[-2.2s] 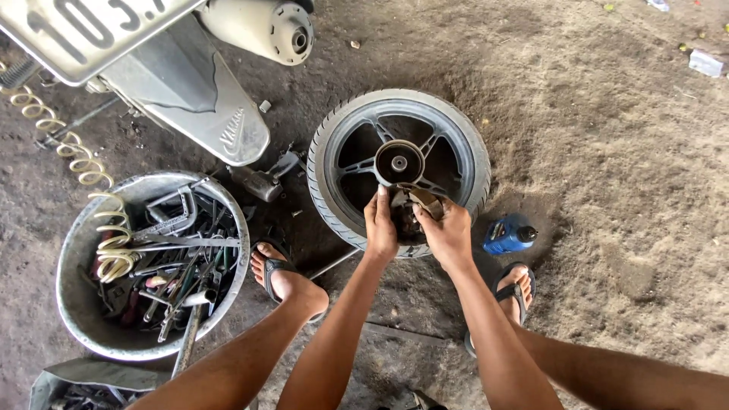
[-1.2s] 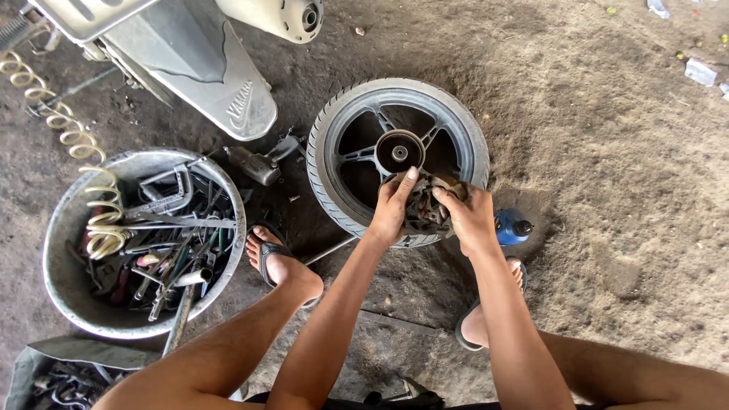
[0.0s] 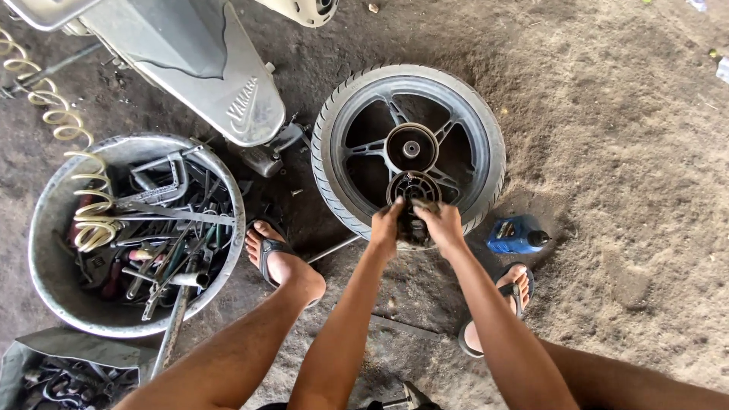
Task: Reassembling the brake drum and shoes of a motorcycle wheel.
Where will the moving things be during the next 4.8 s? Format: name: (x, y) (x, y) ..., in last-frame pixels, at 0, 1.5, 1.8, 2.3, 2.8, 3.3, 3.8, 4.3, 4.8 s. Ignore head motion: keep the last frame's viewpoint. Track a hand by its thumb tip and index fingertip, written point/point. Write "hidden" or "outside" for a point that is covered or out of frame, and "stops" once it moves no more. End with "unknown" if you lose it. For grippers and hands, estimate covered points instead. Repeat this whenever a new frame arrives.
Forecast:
round brake backing plate: (413, 194) (415, 197) (416, 197) (414, 196) (414, 198) (412, 197) (412, 196) (418, 193) (430, 239)
spring-linked pair of brake shoes: (412, 223) (398, 171) (396, 176) (404, 183) (412, 192) (410, 190) (410, 190) (418, 189) (431, 237)
left hand: (408, 197)/(408, 207) (376, 171)/(376, 170) (373, 178)/(372, 177) (385, 179)/(383, 178) (397, 187)/(392, 189) (399, 192)/(388, 189) (402, 194)/(382, 189) (405, 192)/(391, 191) (433, 237)/(403, 223)
right hand: (411, 211)/(419, 218) (429, 214)/(428, 204) (427, 217)/(430, 213) (422, 218)/(431, 216) (416, 183)/(427, 189) (415, 183)/(427, 186) (413, 185)/(425, 187) (417, 180)/(425, 171) (436, 228)/(433, 219)

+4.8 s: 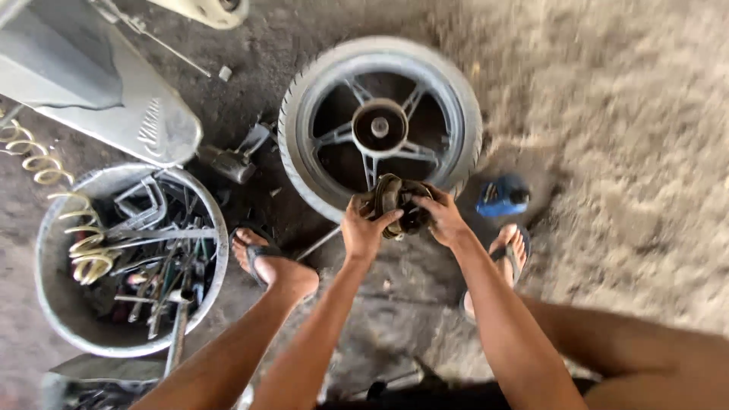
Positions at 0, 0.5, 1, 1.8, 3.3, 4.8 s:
round brake backing plate: (403, 207) (389, 265) (393, 266) (391, 266) (389, 265) (379, 269)
spring-linked pair of brake shoes: (402, 205) (387, 262) (393, 263) (389, 263) (388, 262) (378, 266)
left hand: (401, 206)/(371, 196) (388, 269)/(348, 265) (387, 269)/(345, 274) (393, 273)/(370, 241) (391, 268)/(375, 246) (383, 274)/(369, 255)
right hand: (406, 195)/(404, 186) (408, 258)/(409, 250) (400, 254)/(397, 246) (387, 248)/(389, 246) (387, 245)/(392, 244) (379, 248)/(387, 254)

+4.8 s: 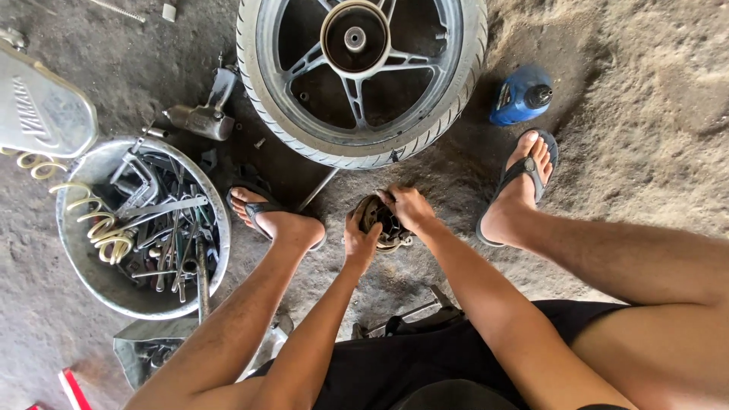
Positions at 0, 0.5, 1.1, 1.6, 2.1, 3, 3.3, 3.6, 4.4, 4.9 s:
round brake backing plate: (382, 223) (374, 225) (373, 224) (370, 222) (356, 189) (317, 195) (319, 195) (298, 185) (336, 138) (334, 137)
spring-linked pair of brake shoes: (379, 220) (373, 223) (373, 222) (370, 219) (356, 192) (325, 213) (322, 204) (298, 185) (333, 125) (331, 126)
left hand: (385, 228)/(370, 210) (371, 230)/(362, 209) (361, 200)/(355, 203) (361, 200)/(355, 202) (361, 191)/(337, 161) (318, 258)/(265, 197) (305, 201)/(282, 143) (241, 153)/(245, 127) (357, 162)/(283, 110) (335, 148)/(273, 114)
right hand: (377, 202)/(388, 205) (373, 207)/(375, 191) (377, 210)/(370, 193) (385, 209)/(372, 193) (371, 187)/(369, 144) (352, 207)/(371, 123) (323, 185)/(329, 120) (312, 227)/(336, 116) (336, 136)/(363, 127) (318, 136)/(352, 126)

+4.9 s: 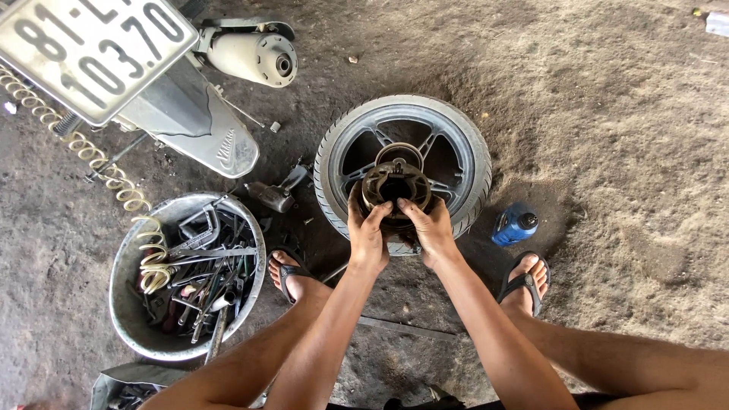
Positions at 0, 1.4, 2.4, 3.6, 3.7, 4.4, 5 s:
round brake backing plate: (396, 197) (311, 193) (324, 197) (338, 191) stops
spring-linked pair of brake shoes: (396, 190) (305, 190) (323, 195) (341, 191) stops
L-shaped metal socket wrench: (335, 272) (335, 272) hidden (375, 249) (384, 246) (393, 249) (383, 249)
left hand: (395, 204)/(359, 180) (264, 200)/(291, 177) (279, 200)/(312, 181) (302, 199)/(328, 175) (305, 199)/(329, 175) (301, 195)/(326, 170) (304, 197)/(331, 173)
right hand: (393, 189)/(409, 193) (371, 204)/(363, 197) (331, 251)/(339, 256) (386, 275)/(386, 271) (393, 273)/(392, 271) (399, 276)/(398, 279) (390, 275)/(389, 271)

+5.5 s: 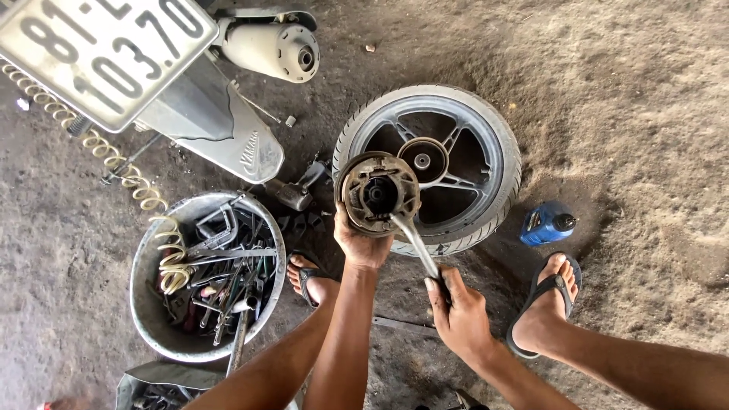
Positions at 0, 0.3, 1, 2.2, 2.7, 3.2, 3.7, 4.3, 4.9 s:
round brake backing plate: (378, 194) (377, 193) (392, 193) (390, 191) (386, 192) (387, 192) (392, 196) (404, 208) (414, 213)
spring-linked pair of brake shoes: (379, 194) (378, 194) (391, 187) (389, 184) (386, 188) (389, 194) (396, 201) (406, 218) (417, 223)
L-shaped metal socket wrench: (425, 256) (423, 256) (429, 249) (433, 248) (469, 250) (419, 276) (419, 265) (446, 236) (448, 235)
left hand: (340, 207)/(365, 174) (339, 205)/(364, 176) (349, 190)/(379, 163) (347, 187)/(377, 161) (340, 193)/(368, 165) (341, 199)/(366, 176) (348, 204)/(373, 181) (366, 219)/(390, 189) (375, 219)/(398, 198)
right hand: (434, 286)/(432, 277) (431, 284)/(429, 277) (437, 282)/(433, 273) (442, 284)/(437, 279) (460, 277)/(456, 286) (429, 303)/(424, 307) (428, 295)/(421, 292) (450, 268)/(448, 270) (456, 267)/(453, 270)

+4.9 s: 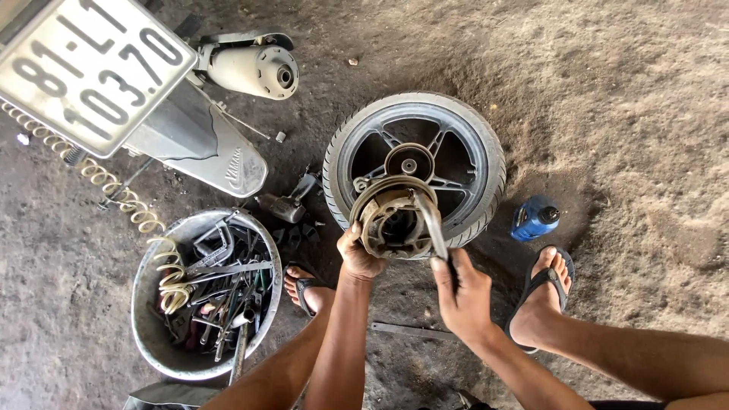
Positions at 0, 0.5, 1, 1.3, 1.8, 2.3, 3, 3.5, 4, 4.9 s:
round brake backing plate: (395, 215) (372, 235) (418, 267) (412, 198) (409, 138) (405, 143) (413, 149) (414, 141) (411, 139) (408, 153)
spring-linked pair of brake shoes: (399, 224) (372, 243) (409, 270) hidden hidden hidden hidden hidden hidden hidden
L-shaped metal socket wrench: (437, 236) (405, 287) (412, 334) stops
left hand: (358, 224)/(380, 203) (339, 231)/(360, 218) (422, 240)/(413, 236) (384, 177)/(385, 186) (390, 123)/(381, 124) (374, 140)/(377, 148) (400, 154)/(389, 143) (406, 157)/(386, 155) (386, 154)/(388, 165) (394, 171)/(390, 178)
right hand: (437, 264)/(435, 267) (413, 289)/(425, 316) (434, 252)/(416, 264) (411, 199)/(417, 183) (409, 139)/(425, 115) (410, 140)/(421, 118) (431, 124)/(439, 143) (445, 113)/(444, 133) (448, 133)/(442, 150) (431, 150)/(446, 152)

